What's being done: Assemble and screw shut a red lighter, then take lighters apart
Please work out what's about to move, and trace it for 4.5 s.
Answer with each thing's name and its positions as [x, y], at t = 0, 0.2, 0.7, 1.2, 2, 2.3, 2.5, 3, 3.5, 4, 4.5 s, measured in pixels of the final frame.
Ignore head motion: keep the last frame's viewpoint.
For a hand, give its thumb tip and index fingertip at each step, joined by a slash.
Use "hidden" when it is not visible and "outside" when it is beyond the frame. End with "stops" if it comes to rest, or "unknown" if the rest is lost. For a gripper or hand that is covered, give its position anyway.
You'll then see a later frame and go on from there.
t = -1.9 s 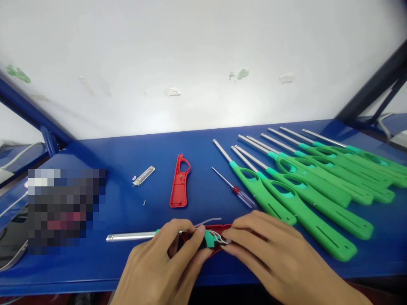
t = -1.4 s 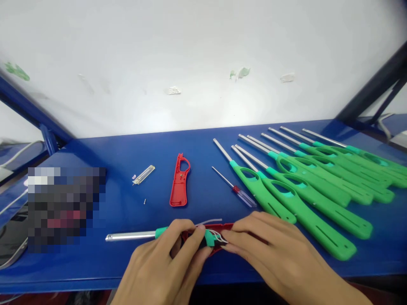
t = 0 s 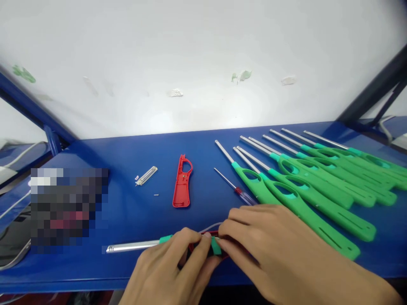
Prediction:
left hand: [204, 262]/[213, 253] [204, 263]/[213, 254] [201, 267]/[213, 256] [201, 263]/[209, 255] [202, 258]/[210, 243] [203, 258]/[211, 244] [203, 260]/[210, 246] [201, 262]/[212, 251] [203, 267]/[213, 253] [201, 267]/[206, 256] [202, 263]/[214, 250]
right hand: [227, 238]/[224, 248] [227, 238]/[226, 248] [225, 232]/[228, 248] [230, 234]/[229, 243] [231, 233]/[227, 240] [231, 232]/[228, 240] [232, 227]/[230, 237] [238, 253]/[232, 251] [241, 245]/[235, 260] [237, 249]/[230, 254] [232, 250]/[228, 258]

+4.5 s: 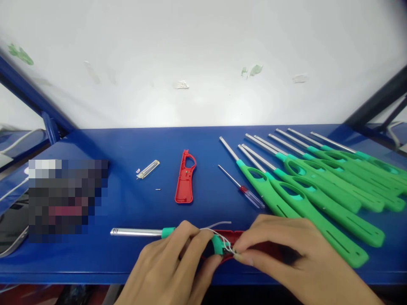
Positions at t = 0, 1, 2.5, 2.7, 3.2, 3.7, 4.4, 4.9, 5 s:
left hand: [206, 260]/[217, 248] [206, 259]/[215, 247] [208, 254]/[213, 242] [210, 251]/[214, 237] [210, 252]/[215, 235] [182, 236]/[195, 220] [168, 232]/[191, 225] [188, 227]/[197, 226] [186, 227]/[201, 222]
right hand: [237, 248]/[234, 257] [237, 243]/[231, 251] [242, 247]/[235, 260] [245, 248]/[238, 262] [241, 248]/[237, 255] [244, 238]/[236, 242] [228, 246]/[222, 232] [230, 250]/[213, 219] [228, 251]/[214, 225]

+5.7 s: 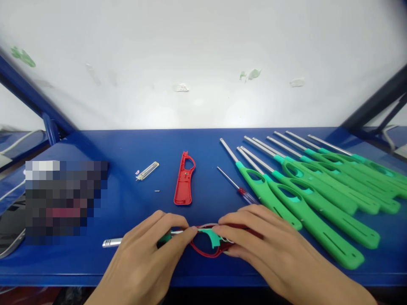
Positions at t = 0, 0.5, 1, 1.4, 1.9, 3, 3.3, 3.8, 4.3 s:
open red lighter with metal nozzle: [211, 238] [211, 238] [211, 237] [211, 238] [211, 238] [209, 241] [209, 240] [211, 257] [211, 257]
clear plastic fuel tank: [148, 171] [148, 171] [148, 171] [148, 171] [148, 171] [147, 171] [150, 172] [198, 187] [234, 178]
left hand: [175, 233]/[198, 231] [180, 233]/[197, 232] [180, 232]/[198, 231] [180, 233]/[199, 229] [179, 234]/[198, 231] [142, 175]/[141, 171] [144, 177]/[144, 177] [176, 188]/[181, 187] [129, 154]/[141, 150]
right hand: [228, 250]/[212, 234] [229, 248]/[216, 230] [232, 248]/[216, 225] [233, 250]/[217, 230] [232, 249]/[218, 234] [242, 246]/[239, 254] [241, 247]/[240, 252] [251, 220]/[241, 187] [260, 190]/[245, 175]

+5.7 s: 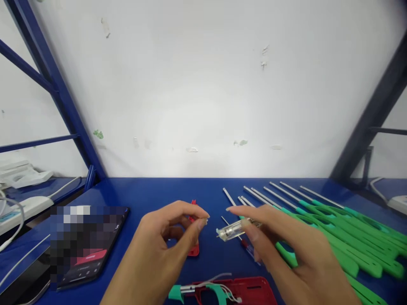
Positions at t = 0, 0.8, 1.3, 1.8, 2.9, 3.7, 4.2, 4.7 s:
open red lighter with metal nozzle: [216, 291] [216, 291] [216, 291] [216, 291] [225, 299] stops
clear plastic fuel tank: [237, 229] [239, 230] [231, 233] [229, 239] [251, 274] stops
tiny white valve piece: [207, 220] [217, 232] [211, 233] [211, 240] hidden hidden hidden hidden
left hand: [211, 218]/[211, 223] [228, 227]/[221, 232] [225, 226]/[191, 232] [222, 231]/[182, 243] [220, 275]/[230, 279] stops
right hand: [247, 228]/[232, 212] [243, 229]/[236, 225] [245, 236]/[227, 236] [245, 235]/[230, 237] [258, 271]/[248, 279] [259, 272]/[248, 277] [258, 274]/[247, 276] [261, 274]/[244, 267]

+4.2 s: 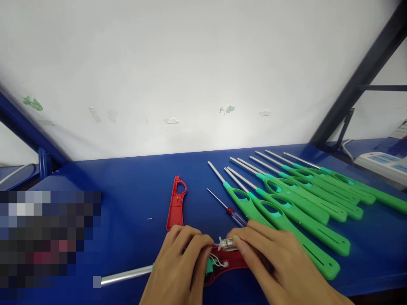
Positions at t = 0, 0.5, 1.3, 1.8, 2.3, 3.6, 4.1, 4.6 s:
right hand: [242, 241]/[231, 243] [245, 242]/[228, 236] [247, 243]/[228, 237] [249, 249]/[228, 239] [249, 249]/[228, 240] [245, 246]/[228, 239] [245, 248]/[226, 238] [245, 246]/[225, 237]

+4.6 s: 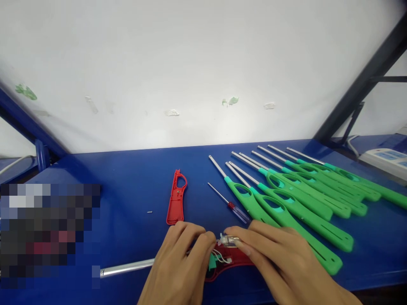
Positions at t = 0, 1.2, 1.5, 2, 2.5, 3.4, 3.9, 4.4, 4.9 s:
clear plastic fuel tank: [234, 241] [235, 243] [234, 244] [234, 244] [233, 243] [233, 245] [235, 247] [235, 250] [238, 243]
left hand: [201, 244]/[216, 242] [205, 247]/[218, 247] [207, 247]/[219, 247] [203, 250]/[220, 247] [203, 247]/[218, 245] [205, 244]/[218, 249] [204, 248]/[219, 250] [201, 251]/[221, 253] [211, 243]/[222, 243]
right hand: [247, 240]/[226, 231] [247, 246]/[227, 233] [248, 246]/[228, 234] [246, 245]/[226, 233] [247, 244]/[225, 233] [248, 246]/[224, 236] [244, 251]/[227, 239] [243, 256]/[227, 245] [248, 248]/[235, 235]

